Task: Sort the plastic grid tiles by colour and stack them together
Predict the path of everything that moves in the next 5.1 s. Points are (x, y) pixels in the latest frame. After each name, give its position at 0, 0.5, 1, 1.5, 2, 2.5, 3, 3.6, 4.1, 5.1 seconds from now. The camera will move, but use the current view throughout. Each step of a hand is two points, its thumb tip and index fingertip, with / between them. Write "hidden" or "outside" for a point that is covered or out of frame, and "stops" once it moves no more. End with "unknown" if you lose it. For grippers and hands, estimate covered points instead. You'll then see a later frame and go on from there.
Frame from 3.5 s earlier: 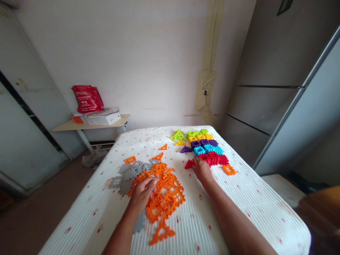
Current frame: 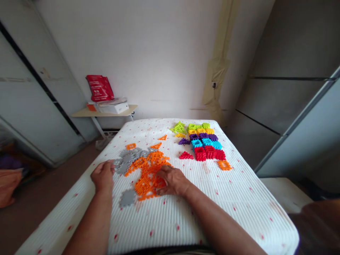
orange square grid tile: hidden hidden hidden hidden hidden hidden (139, 182) (134, 178) (146, 172) (202, 176)
left hand: (112, 162)/(113, 161) (111, 162)/(113, 161) (127, 166)/(128, 166) (143, 183)/(145, 178) (143, 186)/(147, 178) (142, 184)/(149, 177) (142, 184)/(150, 175) (139, 179)/(143, 172) (152, 170)/(155, 164) (118, 157)/(117, 151)
right hand: (158, 194)/(157, 178) (164, 182)/(159, 167) (166, 175)/(162, 164) (165, 171)/(163, 165) (165, 171)/(163, 166) (168, 168)/(165, 165) (167, 169)/(165, 166) (168, 168)/(165, 166) (162, 166)/(160, 174) (202, 182)/(207, 177)

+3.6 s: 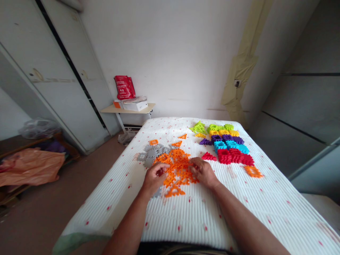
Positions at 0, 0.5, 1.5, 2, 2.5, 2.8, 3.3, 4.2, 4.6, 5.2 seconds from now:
orange square grid tile: (166, 172) (182, 168) (231, 179) (257, 171) (255, 170) stops
orange square grid tile: hidden hidden hidden hidden hidden hidden hidden (177, 153) (177, 154) (194, 169)
left hand: (165, 174)/(168, 167) (180, 167)/(183, 161) (146, 151)/(145, 145) (144, 153)/(144, 150) (146, 155)/(147, 151) (158, 159)/(162, 156) (161, 162)/(164, 160) (175, 155)/(178, 150) (174, 158)/(176, 148) (191, 172)/(194, 166)
right hand: (192, 167)/(189, 164) (189, 164)/(185, 171) (228, 185)/(233, 181) (251, 175)/(256, 171) (252, 174)/(256, 172) (248, 172)/(250, 167) (243, 174)/(242, 171) (242, 176)/(239, 173) (238, 175)/(235, 173) (204, 181)/(199, 168)

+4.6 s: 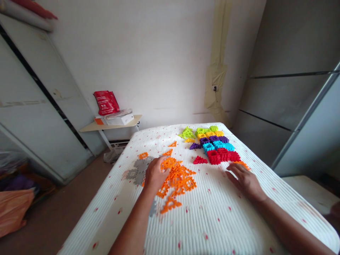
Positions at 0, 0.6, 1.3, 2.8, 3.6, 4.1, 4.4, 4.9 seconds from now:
orange square grid tile: (168, 164) (187, 176) (192, 177) (240, 166) stops
orange square frame tile: hidden hidden hidden hidden hidden hidden (163, 162) (193, 172)
left hand: (166, 169)/(167, 158) (184, 180)/(186, 173) (184, 181)/(191, 179) (185, 183)/(192, 180) (164, 170)/(166, 165) (161, 169)/(165, 167) (164, 165)/(165, 163) (193, 178)/(193, 176)
right hand: (228, 174)/(225, 172) (198, 187)/(191, 175) (197, 186)/(196, 174) (241, 169)/(247, 168) (224, 178)/(226, 182) stops

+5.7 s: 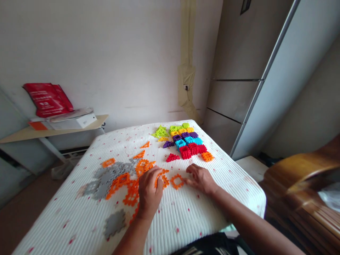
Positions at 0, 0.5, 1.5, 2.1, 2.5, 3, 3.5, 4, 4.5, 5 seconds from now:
orange square frame tile: (177, 181) (179, 179) (195, 160) stops
orange square grid tile: hidden hidden hidden (155, 176) (164, 177) (177, 164) (207, 155) stops
left hand: (159, 177)/(163, 171) (155, 177)/(159, 172) (156, 181)/(159, 180) (162, 179)/(164, 180) (158, 175)/(156, 166) (154, 174)/(152, 167) (154, 174)/(152, 169) (148, 173)/(147, 168) (142, 178)/(143, 174) (151, 182)/(153, 170)
right hand: (184, 179)/(187, 175) (182, 184)/(184, 179) (194, 165)/(194, 167) (187, 173)/(189, 178) (172, 187)/(171, 173) (180, 169)/(180, 160) (205, 157)/(210, 156) (206, 157)/(210, 157) (204, 157)/(210, 156) (199, 157)/(199, 155)

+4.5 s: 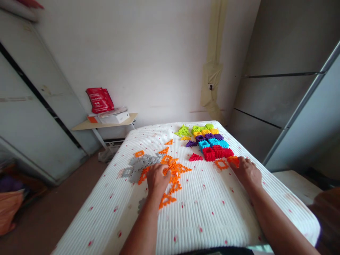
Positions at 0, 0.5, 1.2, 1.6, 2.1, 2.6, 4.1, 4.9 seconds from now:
orange square frame tile: hidden (176, 173) (190, 176) (193, 175) (196, 177) (220, 162) stops
orange triangle tile: (183, 169) (183, 169) (183, 169) (183, 169) (183, 169) (183, 169) (190, 179) (196, 169)
left hand: (167, 172)/(168, 168) (175, 177)/(177, 166) (188, 181)/(192, 171) (184, 181)/(194, 170) (183, 180)/(194, 171) (177, 173)/(184, 169) (182, 181)/(190, 166) (181, 178)/(188, 163)
right hand: (231, 162)/(237, 161) (226, 161)/(226, 159) (197, 179)/(195, 180) (197, 180)/(197, 177) (200, 180)/(198, 177) (221, 166)/(222, 165) (195, 182)/(192, 180) (203, 170)/(202, 169)

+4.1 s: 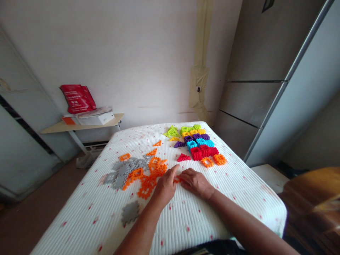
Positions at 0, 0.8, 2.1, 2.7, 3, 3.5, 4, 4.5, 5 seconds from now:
orange triangle tile: (178, 179) (184, 169) (184, 168) (184, 168) (184, 168) (184, 168) hidden hidden hidden
orange triangle tile: hidden hidden (161, 171) (170, 171) (176, 176) (183, 168) stops
left hand: (171, 182)/(178, 166) (169, 179)/(176, 164) (161, 176)/(161, 174) (163, 171)/(167, 169) (169, 173)/(170, 164) (169, 173)/(169, 163) (167, 172)/(168, 164) (167, 173)/(170, 166) (155, 152)/(159, 152)
right hand: (183, 182)/(180, 181) (191, 170)/(190, 168) (192, 170)/(187, 171) (187, 174)/(183, 171) (183, 180)/(180, 175) (189, 170)/(187, 168) (191, 169)/(191, 171) (192, 169)/(190, 171) (192, 169)/(188, 168)

